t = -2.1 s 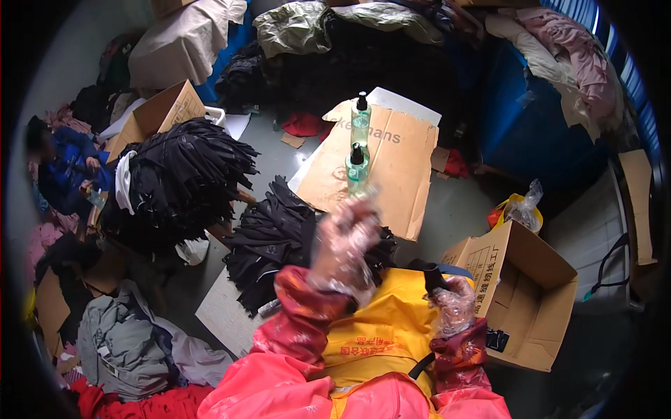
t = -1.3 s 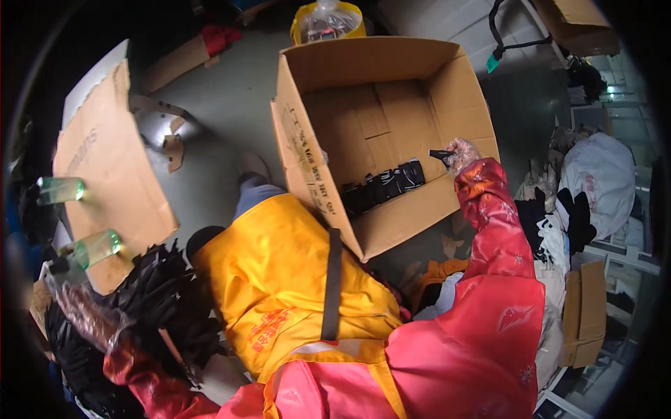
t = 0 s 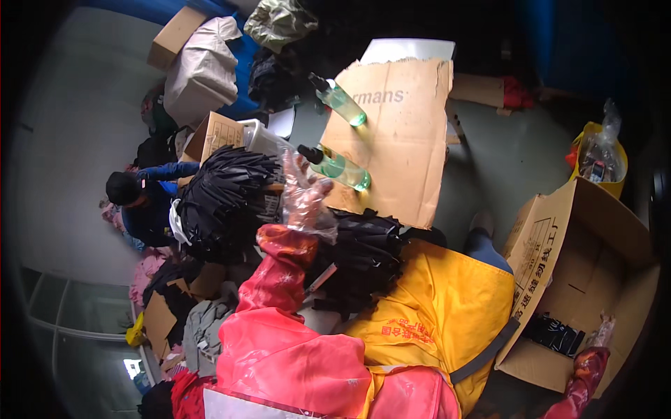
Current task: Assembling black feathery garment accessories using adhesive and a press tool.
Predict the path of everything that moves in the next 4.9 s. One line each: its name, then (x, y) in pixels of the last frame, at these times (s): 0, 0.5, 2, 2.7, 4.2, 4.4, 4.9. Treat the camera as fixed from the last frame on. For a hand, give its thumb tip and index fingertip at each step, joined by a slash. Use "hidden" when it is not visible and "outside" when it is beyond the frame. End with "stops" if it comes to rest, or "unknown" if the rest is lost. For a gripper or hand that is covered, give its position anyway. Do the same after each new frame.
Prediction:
green spray bottle with black nozzle: (340, 169) (373, 154) (531, 395) (551, 373) (571, 350) (573, 352) (577, 357)
left hand: (328, 183)/(291, 149) (398, 182)/(351, 119) (520, 414)/(584, 326) (546, 365)/(582, 359) (572, 350)/(594, 344) (569, 354)/(590, 345) (569, 362)/(596, 350)
right hand: (585, 339)/(591, 329) (574, 343)/(597, 325) (493, 396)/(529, 395) (485, 391)/(507, 385) (481, 387)/(485, 381) (476, 385)/(483, 382) (481, 383)/(482, 376)

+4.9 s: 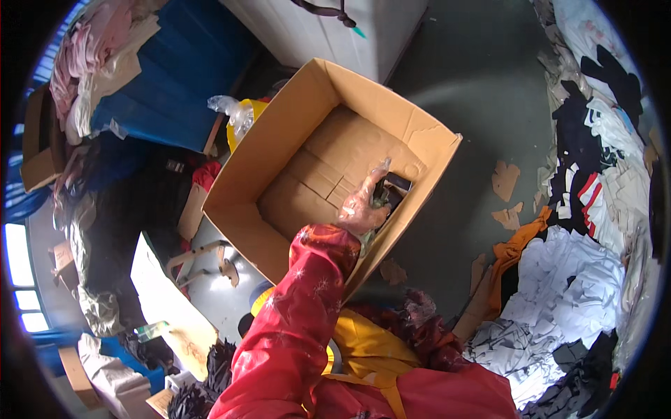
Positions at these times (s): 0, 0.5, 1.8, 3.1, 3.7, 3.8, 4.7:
green spray bottle with black nozzle: (377, 202) (384, 199) (366, 197) (351, 218) stops
left hand: (388, 208)/(385, 168) (388, 203)/(387, 174) (373, 189)/(367, 156) (353, 211)/(354, 188) (356, 212)/(356, 181) (354, 212)/(354, 184) (360, 208)/(354, 181)

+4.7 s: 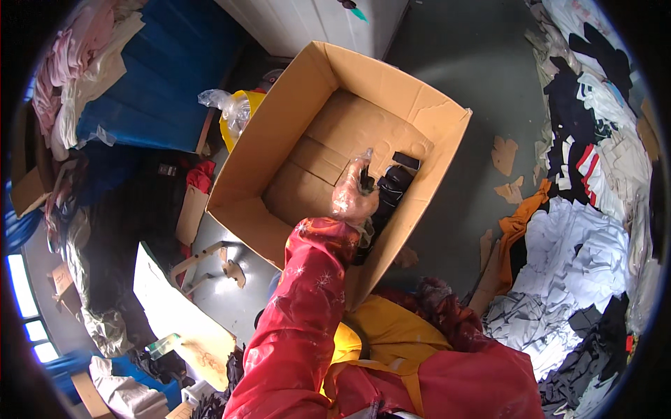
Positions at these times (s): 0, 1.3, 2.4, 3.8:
green spray bottle with black nozzle: (366, 199) (201, 346) (182, 363) (179, 365)
left hand: (374, 191)/(365, 163) (184, 323)/(148, 327) (169, 348)/(160, 357) outside
right hand: (423, 287)/(421, 283) (393, 298)/(389, 294) (274, 328)/(256, 321) (249, 330)/(240, 326)

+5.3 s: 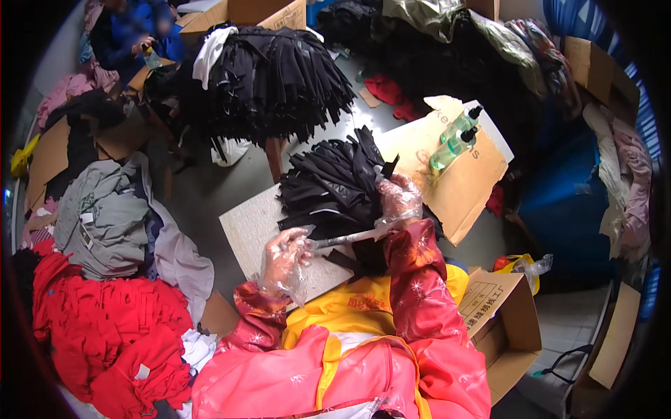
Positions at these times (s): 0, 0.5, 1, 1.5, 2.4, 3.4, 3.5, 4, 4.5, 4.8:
long black fabric strip: (387, 170) (432, 232) (453, 295) (464, 312) (453, 320) hidden hidden (482, 290) (487, 297) (475, 287)
left hand: (302, 239)/(305, 232) (297, 239)/(300, 231) (414, 271)/(422, 253) (447, 295)/(446, 295) (496, 246)/(495, 205) (477, 321)/(499, 312) (455, 328)/(484, 309) (453, 303)/(469, 278) (438, 293)/(426, 299) (392, 274)/(387, 282)
right hand: (378, 178)/(383, 172) (423, 184)/(449, 137) (416, 280)/(450, 239) (452, 272)/(469, 262) (469, 286)/(463, 282) (460, 294)/(454, 276) (453, 299)/(448, 282) (471, 277)/(492, 269) (503, 276)/(505, 275) (519, 276)/(521, 276)

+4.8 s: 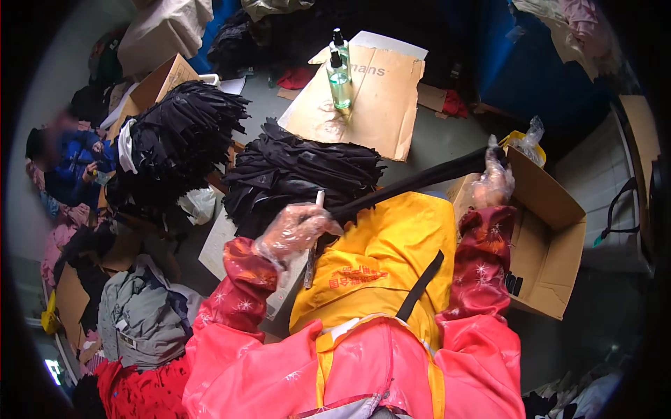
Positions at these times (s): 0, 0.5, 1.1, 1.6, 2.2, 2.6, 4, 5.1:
long black fabric strip: (414, 183) (448, 165) (443, 219) (490, 209) (392, 238) (389, 237) (383, 240) (382, 225)
white stained rod: (313, 241) (313, 241) (313, 241) (313, 241) (338, 228) (384, 252) (373, 238) (364, 231)
left hand: (325, 221)/(331, 232) (316, 228)/(318, 231) (348, 249)/(348, 254) (302, 240)/(293, 223) (335, 240)/(339, 222) (377, 255)/(384, 227) (358, 244)/(359, 243) (363, 235)/(365, 220)
right hand: (489, 148)/(495, 148) (452, 155)/(456, 150) (520, 192)/(520, 182) (532, 193)/(528, 180) (389, 230)/(393, 207) (405, 247)/(395, 206) (393, 235)/(399, 199) (386, 233)/(383, 228)

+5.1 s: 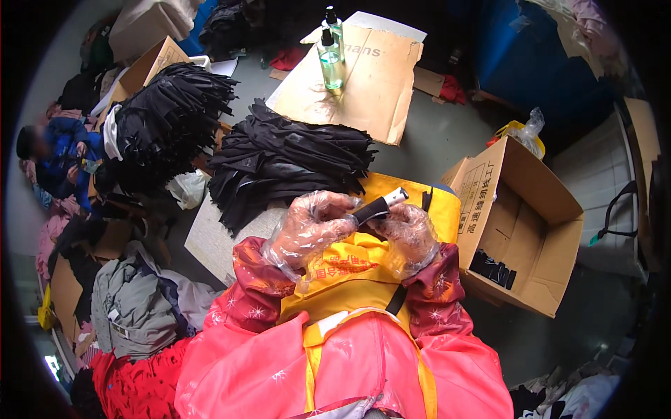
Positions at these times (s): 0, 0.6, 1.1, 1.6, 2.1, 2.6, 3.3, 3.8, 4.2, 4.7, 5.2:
long black fabric strip: (371, 213) (376, 213) (378, 213) (386, 214) (385, 182) (371, 215) (334, 216) (359, 218) (366, 220) (367, 213) (370, 213)
white stained rod: (351, 219) (355, 211) (358, 213) (367, 208) (360, 179) (323, 212) (299, 195) (327, 193) (338, 199) stops
left hand: (351, 223)/(353, 207) (354, 219)/(359, 208) (359, 226)/(368, 208) (354, 218)/(371, 201) (327, 202)/(321, 181) (358, 211)/(358, 184) (312, 197)/(332, 184) (341, 203)/(341, 186) (337, 191)/(336, 180) (352, 202)/(348, 187) (355, 205)/(357, 193)
right hand: (376, 221)/(372, 216) (389, 205)/(385, 198) (386, 210)/(387, 203) (406, 198)/(397, 202) (401, 163)/(403, 165) (381, 202)/(385, 192) (353, 208)/(355, 191) (379, 201)/(377, 184) (388, 202)/(387, 188) (383, 205)/(380, 191) (380, 212)/(401, 175)

